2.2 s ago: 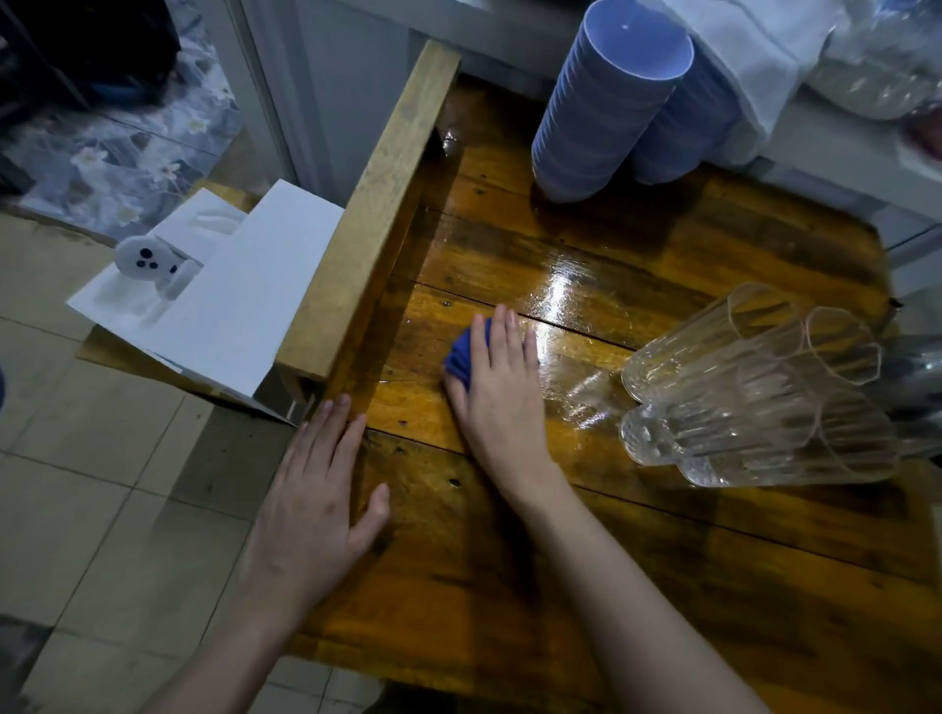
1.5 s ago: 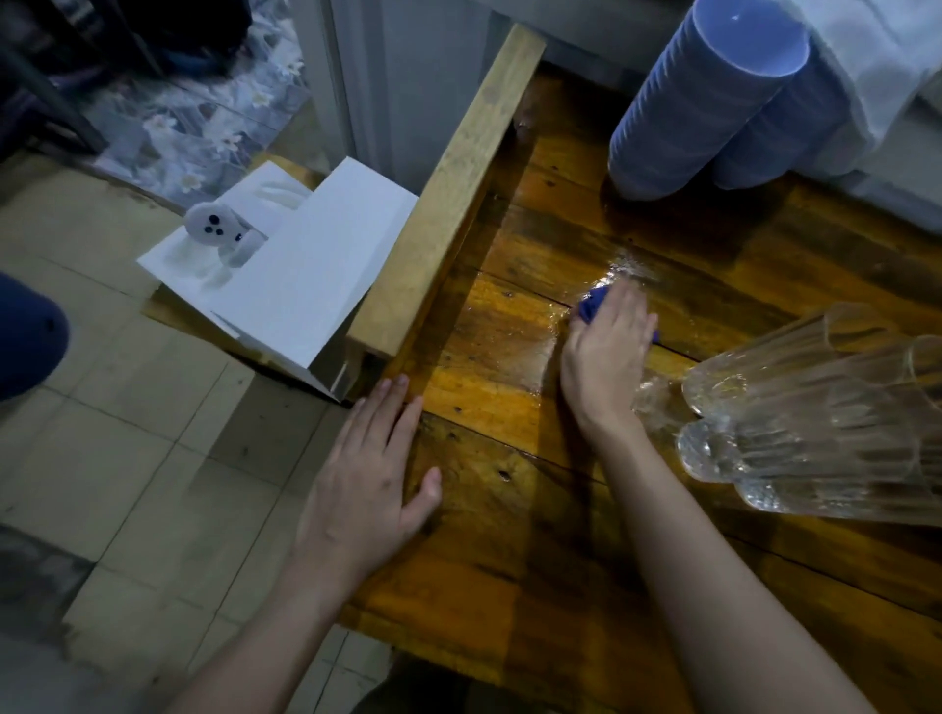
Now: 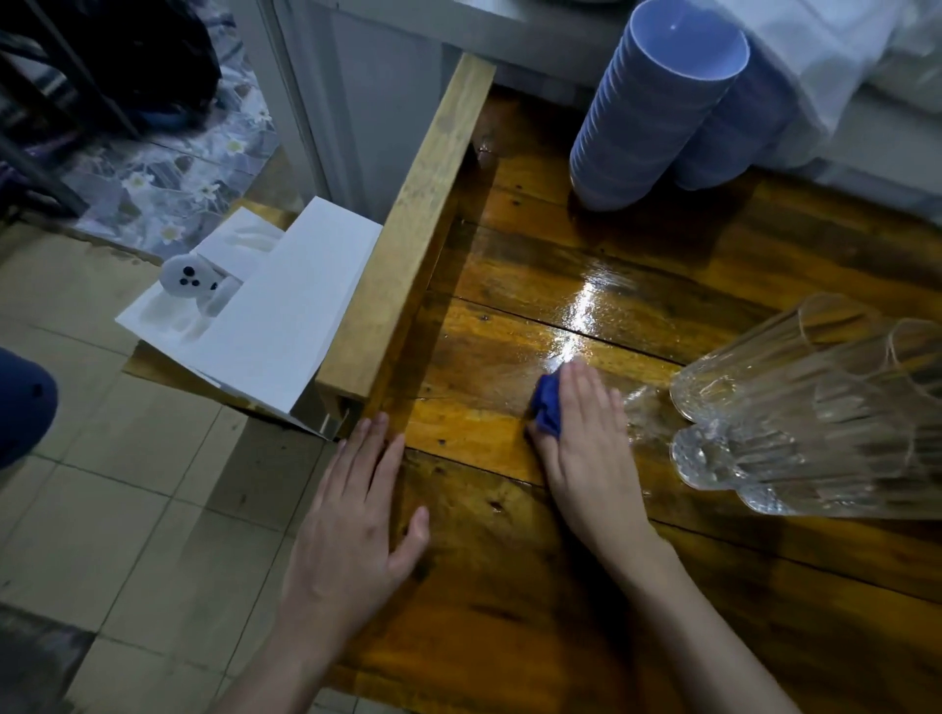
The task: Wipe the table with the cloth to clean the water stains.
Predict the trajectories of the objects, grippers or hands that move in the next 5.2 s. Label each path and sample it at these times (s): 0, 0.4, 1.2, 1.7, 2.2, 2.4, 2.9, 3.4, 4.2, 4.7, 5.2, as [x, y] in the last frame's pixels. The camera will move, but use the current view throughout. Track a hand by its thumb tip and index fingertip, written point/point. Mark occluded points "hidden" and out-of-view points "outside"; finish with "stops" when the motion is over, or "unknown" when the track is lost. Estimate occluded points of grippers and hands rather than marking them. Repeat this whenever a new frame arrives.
blue cloth: [551, 402] [512, 308] [478, 283] [525, 441] [416, 324] [437, 430] [483, 256] [525, 526] [536, 529] [467, 333] [625, 585]
left hand: [426, 502]/[400, 431] [425, 501]/[398, 429] [422, 502]/[395, 430] [424, 502]/[397, 432] [425, 502]/[398, 434] [424, 502]/[399, 432] [423, 502]/[398, 433] [407, 491]/[396, 432] [396, 487]/[397, 432] stops
right hand: [539, 412]/[574, 357] [486, 326]/[519, 279] [458, 299]/[481, 253] [512, 471]/[528, 401] [413, 348]/[429, 297] [440, 454]/[448, 388] [474, 266]/[504, 233] [514, 550]/[536, 475] [526, 547]/[546, 470] [457, 351]/[486, 302] [602, 604]/[631, 529]

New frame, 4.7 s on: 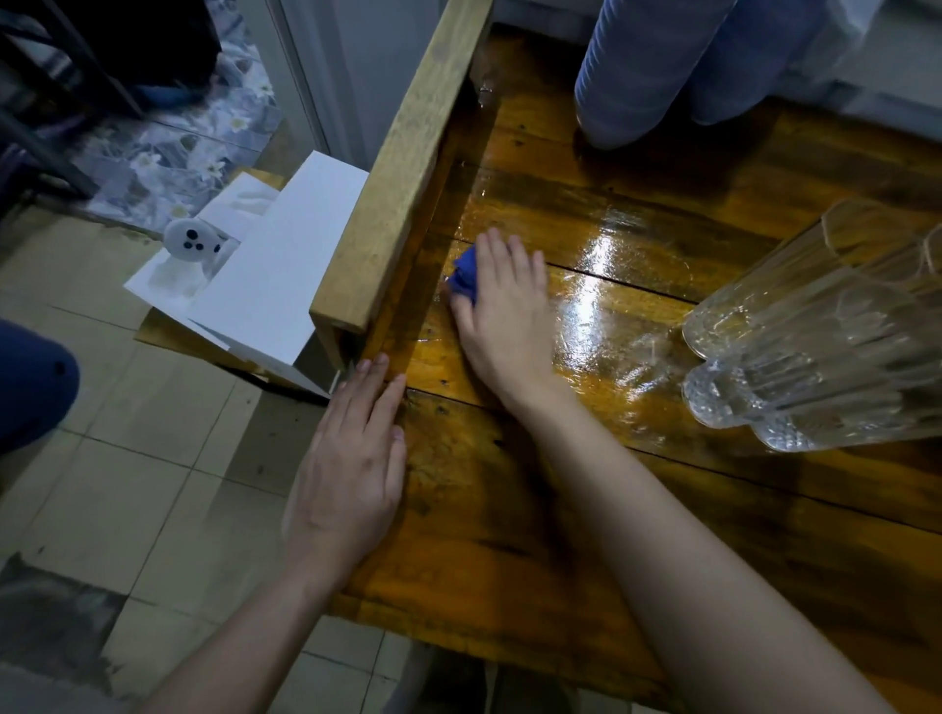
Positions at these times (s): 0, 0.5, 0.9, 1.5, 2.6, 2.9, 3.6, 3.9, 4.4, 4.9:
blue cloth: [468, 274] [634, 520] [468, 423] [620, 523] [761, 483] [667, 547] outside [811, 562] outside [777, 606]
left hand: [397, 424]/[397, 372] [396, 426]/[396, 373] [396, 427]/[396, 374] [408, 441]/[395, 383] [570, 472]/[566, 411] [573, 476]/[566, 413] [753, 563]/[738, 496] stops
right hand: [458, 292]/[487, 241] [610, 538]/[640, 466] [452, 456]/[487, 382] [596, 532]/[631, 462] [741, 497]/[793, 459] [649, 576]/[693, 508] [934, 575]/outside [802, 601]/[820, 520] [936, 577]/outside [779, 640]/[789, 556]

